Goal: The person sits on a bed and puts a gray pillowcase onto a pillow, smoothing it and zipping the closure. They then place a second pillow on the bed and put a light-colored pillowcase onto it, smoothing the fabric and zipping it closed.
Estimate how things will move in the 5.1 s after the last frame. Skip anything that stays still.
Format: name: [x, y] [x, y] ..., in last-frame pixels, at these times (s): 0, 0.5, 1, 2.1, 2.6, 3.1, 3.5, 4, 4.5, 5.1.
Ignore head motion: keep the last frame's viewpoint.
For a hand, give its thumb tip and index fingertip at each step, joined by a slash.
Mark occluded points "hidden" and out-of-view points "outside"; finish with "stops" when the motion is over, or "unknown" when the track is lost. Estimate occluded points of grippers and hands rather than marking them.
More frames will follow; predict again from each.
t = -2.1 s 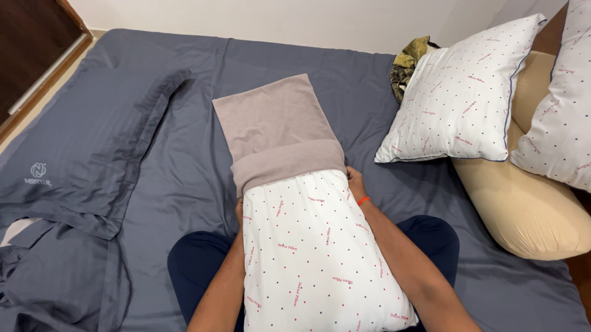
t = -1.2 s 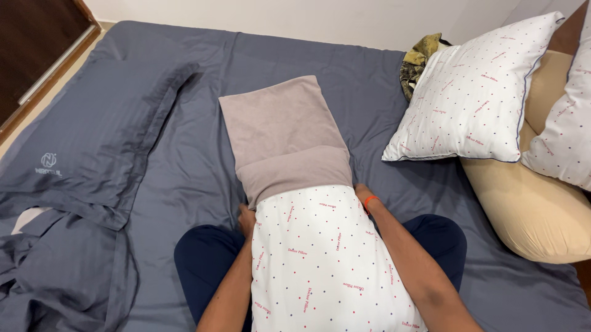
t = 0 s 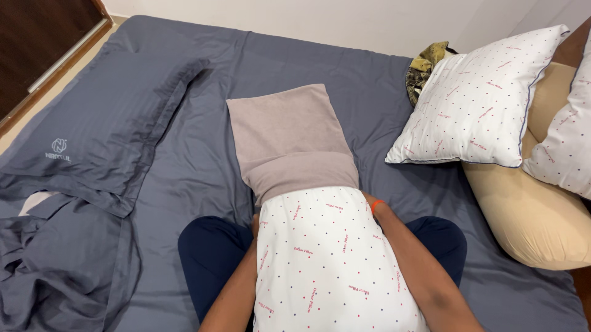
white dotted pillow: [330, 258] [326, 255] [316, 247] [324, 247] stops
left hand: [275, 208]/[268, 204] [250, 206]/[250, 196] [251, 191]/[255, 186] [282, 190]/[277, 186] [276, 196]/[260, 186] [266, 205]/[263, 208] [266, 196]/[258, 198] [273, 201]/[270, 199] [278, 202]/[274, 199] [272, 201]/[265, 204]
right hand: [350, 192]/[348, 195] [361, 187]/[360, 178] [356, 181]/[352, 174] [342, 183]/[342, 180] [356, 180]/[352, 178] [348, 184]/[352, 184] [352, 185]/[354, 186] [350, 185]/[353, 189] [345, 191]/[349, 194] [359, 190]/[358, 188]

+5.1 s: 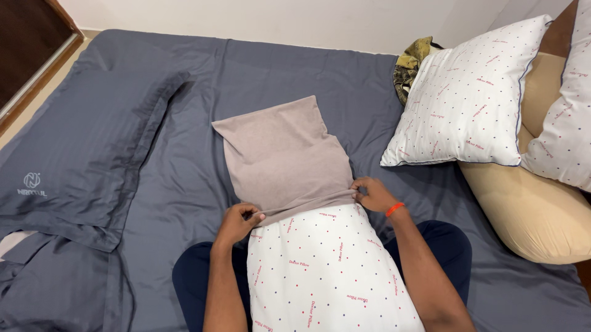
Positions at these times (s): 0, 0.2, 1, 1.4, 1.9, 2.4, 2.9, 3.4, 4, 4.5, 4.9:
pinkish-beige pillowcase: [284, 160] [285, 159] [282, 160] [282, 161] [285, 163] [286, 167] stops
left hand: [265, 214]/[258, 218] [261, 212]/[255, 217] [268, 207]/[266, 202] [256, 202]/[257, 202] [264, 202]/[259, 202] [259, 203]/[256, 207] [259, 207]/[256, 215] [268, 216]/[262, 201] [272, 210]/[268, 204] [277, 211]/[270, 200] [270, 205]/[270, 203]
right hand: [353, 196]/[352, 194] [356, 198]/[355, 198] [340, 193]/[342, 190] [337, 198]/[337, 182] [348, 182]/[348, 182] [350, 188]/[350, 188] [348, 195]/[349, 196] [343, 194]/[340, 180] [336, 193]/[338, 189] [332, 195]/[332, 183] [341, 185]/[343, 185]

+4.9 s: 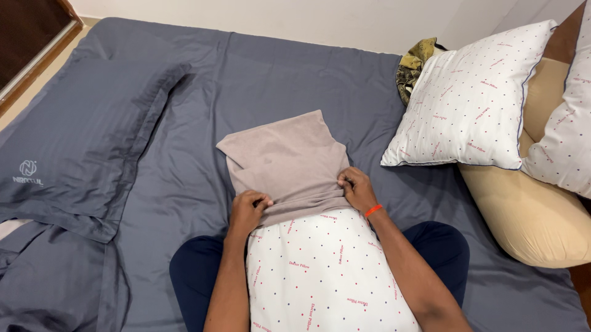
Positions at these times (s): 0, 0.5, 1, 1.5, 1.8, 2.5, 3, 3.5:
left hand: [268, 202]/[268, 200] [267, 205]/[259, 196] [249, 215]/[249, 212] [256, 213]/[254, 206] [259, 217]/[258, 214] [280, 198]/[275, 195] [308, 198]/[305, 200] [333, 194]/[330, 187]
right hand: [341, 182]/[343, 183] [311, 196]/[309, 185] [266, 211]/[264, 208] [263, 211]/[260, 207] [266, 216]/[267, 213] [316, 197]/[313, 188] [327, 197]/[326, 195] [349, 187]/[344, 183]

